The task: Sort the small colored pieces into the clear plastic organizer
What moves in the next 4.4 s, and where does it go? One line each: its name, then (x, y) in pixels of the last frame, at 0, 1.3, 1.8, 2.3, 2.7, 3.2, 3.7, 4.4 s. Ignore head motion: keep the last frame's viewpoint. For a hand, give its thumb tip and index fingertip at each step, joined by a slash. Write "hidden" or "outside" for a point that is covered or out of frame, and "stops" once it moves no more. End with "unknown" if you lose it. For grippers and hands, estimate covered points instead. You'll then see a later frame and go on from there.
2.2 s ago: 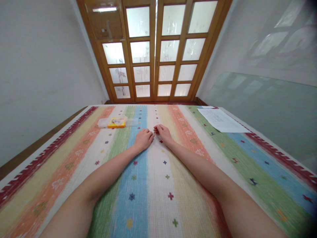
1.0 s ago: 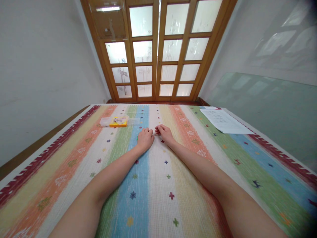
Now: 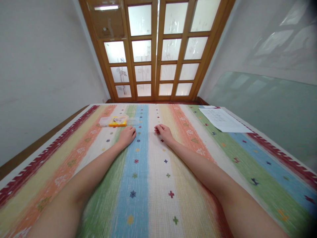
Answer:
pile of small colored pieces: hidden hidden (120, 133) (120, 131) (116, 133) (113, 135) stops
left hand: (136, 133)/(135, 134) (123, 129)/(122, 131) (124, 135)/(120, 127) (124, 131)/(123, 128) (122, 133)/(123, 131) (102, 127)/(103, 128) (105, 125)/(107, 125) (143, 130)/(142, 128)
right hand: (157, 126)/(155, 129) (158, 126)/(155, 129) (141, 130)/(141, 124) (135, 130)/(136, 122) (135, 130)/(135, 122) (135, 132)/(135, 123) (136, 135)/(135, 125) (154, 140)/(152, 134)

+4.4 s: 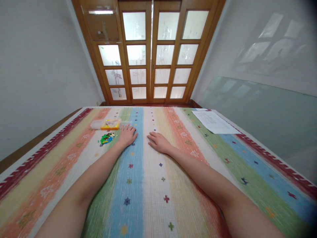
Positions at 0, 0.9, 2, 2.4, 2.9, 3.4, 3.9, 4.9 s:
left hand: (138, 133)/(137, 130) (147, 147)/(147, 136) stops

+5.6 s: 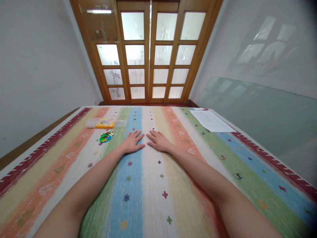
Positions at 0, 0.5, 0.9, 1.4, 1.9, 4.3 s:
yellow plastic box with picture lid: (105, 124) (105, 124) (105, 124) (105, 124) (105, 124) (128, 124)
clear plastic hinged case: (120, 124) (120, 124) (120, 124) (120, 124) (120, 124) (144, 123)
long clear plastic case: (91, 123) (91, 123) (91, 123) (91, 123) (91, 123) (112, 122)

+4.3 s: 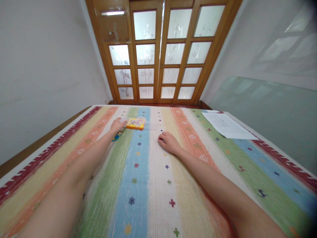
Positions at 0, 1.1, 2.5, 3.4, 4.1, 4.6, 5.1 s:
yellow plastic box with picture lid: (136, 124) (159, 129) (159, 128) (159, 128) stops
clear plastic hinged case: (152, 124) (178, 131) (176, 129) stops
long clear plastic case: (120, 121) hidden (135, 123) (135, 122) (135, 121) (137, 122) (126, 121)
right hand: (159, 140)/(159, 141) (165, 135)/(164, 128) (163, 136)/(163, 122) (162, 133)/(164, 120) (162, 130)/(160, 123) stops

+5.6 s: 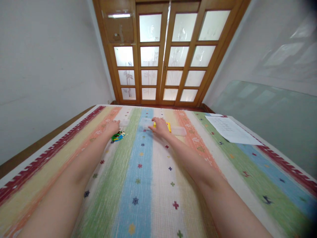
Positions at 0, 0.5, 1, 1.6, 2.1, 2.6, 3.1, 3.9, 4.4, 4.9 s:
pile of small colored pieces: (118, 136) (118, 136) (121, 136) (150, 141) (158, 146) stops
clear plastic hinged case: (179, 132) (179, 132) (179, 132) (179, 132) (178, 130) (179, 130) (171, 131) (172, 136) (169, 128) (181, 125)
long clear plastic case: (122, 123) (135, 125) stops
left hand: (119, 128)/(120, 123) (126, 126)/(128, 122) (122, 133)/(125, 130) (151, 137)/(154, 139) (160, 140)/(162, 142) (165, 133)/(167, 131) (171, 135)/(171, 123) (172, 138)/(173, 125) (168, 133)/(164, 120) (159, 130)/(161, 126)
right hand: (149, 127)/(151, 122) (140, 129)/(141, 124) (153, 137)/(150, 137) (166, 132)/(165, 136) (179, 128)/(177, 127) (178, 132)/(178, 125) (172, 135)/(170, 128) (182, 125)/(181, 123) (172, 134)/(172, 130) (179, 131)/(178, 132)

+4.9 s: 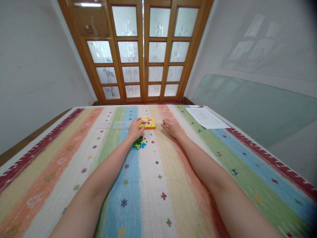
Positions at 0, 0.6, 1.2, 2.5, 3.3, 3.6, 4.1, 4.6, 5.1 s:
left hand: (144, 126)/(145, 123) (139, 129)/(140, 124) (139, 128)/(139, 125) (140, 128)/(140, 124) (139, 129)/(140, 124) (139, 127)/(139, 123) (140, 124)/(140, 127) (140, 124)/(141, 117) (134, 127)/(132, 121)
right hand: (162, 125)/(162, 126) (163, 128)/(164, 128) (155, 131)/(157, 131) (157, 130)/(157, 130) (157, 129)/(156, 127) (157, 130)/(157, 128) (157, 129)/(156, 125) (157, 131)/(156, 130) (156, 130)/(157, 131)

